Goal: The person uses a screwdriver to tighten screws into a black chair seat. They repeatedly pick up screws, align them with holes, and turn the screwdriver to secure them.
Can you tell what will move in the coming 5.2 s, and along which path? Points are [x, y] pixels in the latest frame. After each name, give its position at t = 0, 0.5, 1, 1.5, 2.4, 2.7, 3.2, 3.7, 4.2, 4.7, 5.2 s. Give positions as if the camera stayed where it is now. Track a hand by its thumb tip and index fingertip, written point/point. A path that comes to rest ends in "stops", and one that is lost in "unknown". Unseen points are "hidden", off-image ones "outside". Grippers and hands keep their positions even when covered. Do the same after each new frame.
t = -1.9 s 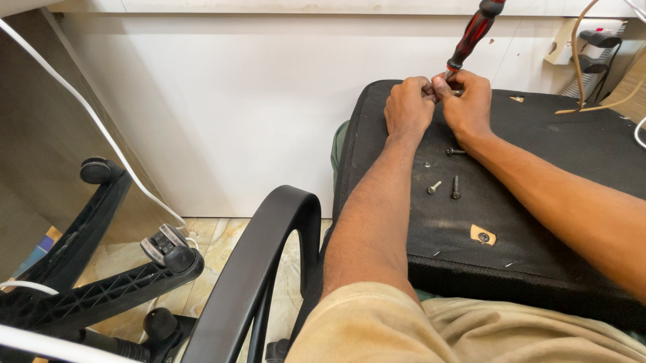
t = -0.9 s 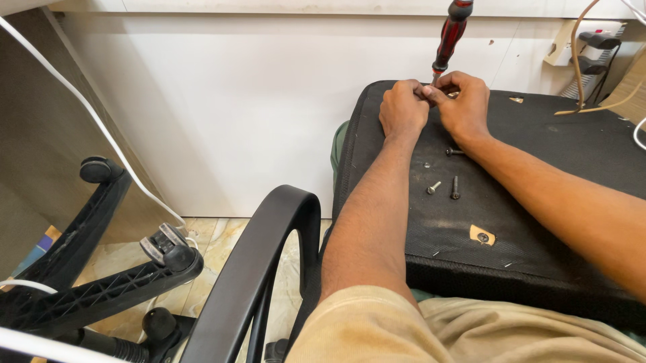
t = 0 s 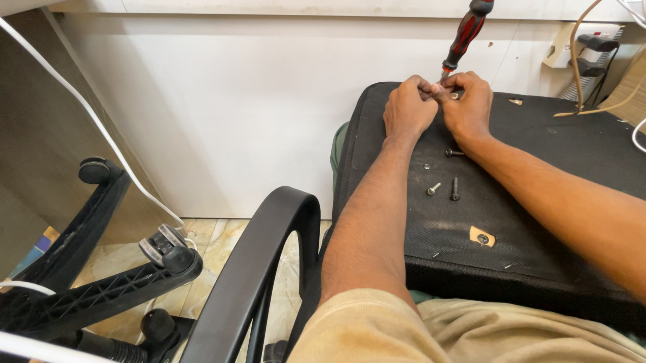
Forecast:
red and black screwdriver: [463, 39] [451, 41] [453, 41] [450, 43] [472, 44] [468, 44] [454, 42] [463, 43] [461, 44] [460, 43] [455, 44]
right hand: [433, 88]/[442, 88] [427, 87]/[436, 88] [433, 86]/[433, 84] [426, 87]/[436, 88] [434, 87]/[439, 84] [429, 87]/[441, 86] [441, 74]/[433, 71] [435, 84]/[436, 84] [429, 87]/[438, 90] [430, 87]/[429, 88] [425, 89]/[433, 91]

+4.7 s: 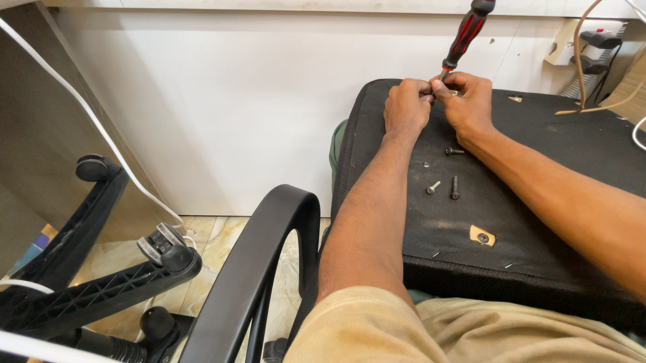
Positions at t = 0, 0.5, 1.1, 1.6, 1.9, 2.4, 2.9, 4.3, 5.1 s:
red and black screwdriver: [463, 39] [458, 40] [463, 41] [457, 41] [458, 39] [462, 41] [459, 40] [442, 35] [447, 35]
right hand: [432, 84]/[432, 85] [427, 86]/[435, 88] [432, 85]/[434, 86] [428, 87]/[433, 87] [430, 84]/[426, 83] [431, 87]/[434, 88] [437, 81]/[433, 81] [439, 54]/[436, 47] [438, 58]/[434, 51]

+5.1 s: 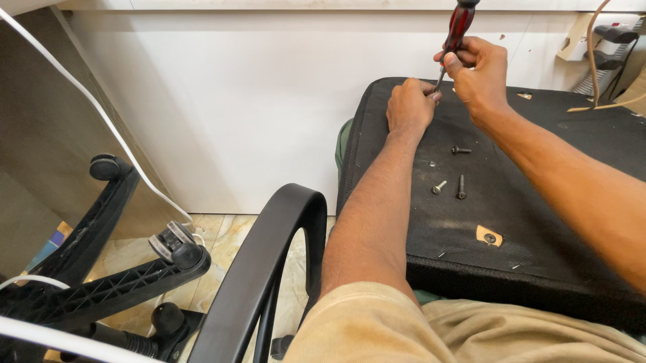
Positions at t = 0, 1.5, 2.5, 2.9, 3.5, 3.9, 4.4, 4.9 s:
red and black screwdriver: [456, 32] [540, 79] [544, 73] [542, 65] [553, 69] [560, 67] [565, 62] [566, 57]
short black screw: [461, 150] hidden hidden [519, 149] [510, 151] [508, 148] [503, 147] [509, 147]
left hand: [439, 95]/[438, 97] [468, 126]/[457, 132] [551, 149]/[542, 141] [533, 158]/[526, 149] [519, 164]/[513, 159] [519, 163]/[509, 157] [520, 163]/[505, 152] [523, 163]/[509, 152]
right hand: [446, 55]/[443, 48] [522, 76]/[518, 82] [554, 70]/[530, 78] [548, 65]/[531, 74] [549, 72]/[540, 71] [558, 66]/[545, 64] [558, 65]/[548, 59] [558, 71]/[555, 64]

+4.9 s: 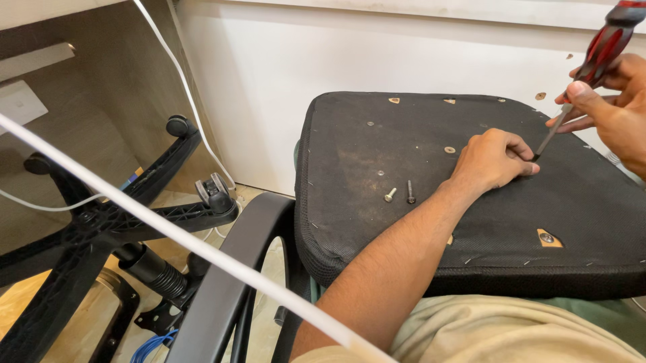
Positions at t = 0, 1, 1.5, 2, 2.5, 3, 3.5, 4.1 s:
left hand: [535, 172]/[527, 160] [541, 156]/[539, 153] [555, 155]/[543, 150] [543, 149]/[545, 146] [557, 148]/[544, 139] [545, 146]/[554, 141] [552, 143]/[547, 140] [542, 146]/[547, 145]
right hand: [579, 83]/[582, 77] [595, 78]/[578, 70] [573, 88]/[586, 80] [585, 85]/[565, 70] [567, 102]/[580, 82] [579, 94]/[562, 78] [575, 94]/[568, 81] [570, 102]/[567, 87]

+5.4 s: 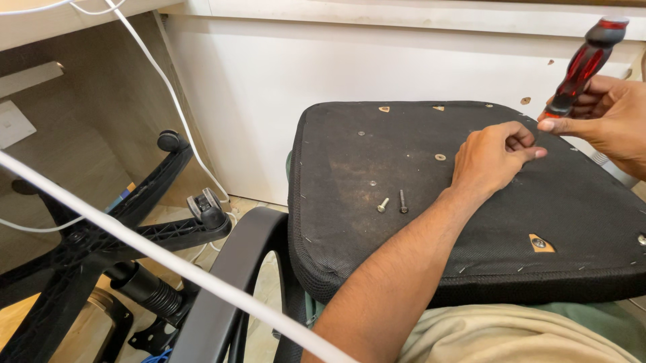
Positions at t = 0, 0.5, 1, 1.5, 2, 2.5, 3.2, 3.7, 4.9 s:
red and black screwdriver: [574, 82] [571, 80] [576, 82] [560, 81] [577, 82] [560, 82] [576, 85] [579, 87] [571, 87]
left hand: [547, 155]/[532, 150] [533, 147]/[539, 149] [542, 157]/[530, 152] [527, 154]/[534, 153] [541, 151]/[533, 148] [523, 148]/[534, 150] [532, 151]/[533, 153] [538, 157]/[530, 154] [539, 154]/[536, 158]
right hand: [544, 127]/[552, 106] [544, 132]/[541, 114] [541, 133]/[544, 119] [558, 105]/[538, 102] [545, 118]/[546, 105] [552, 108]/[539, 92] [566, 112]/[541, 94] [545, 121]/[547, 104] [584, 91]/[548, 97]

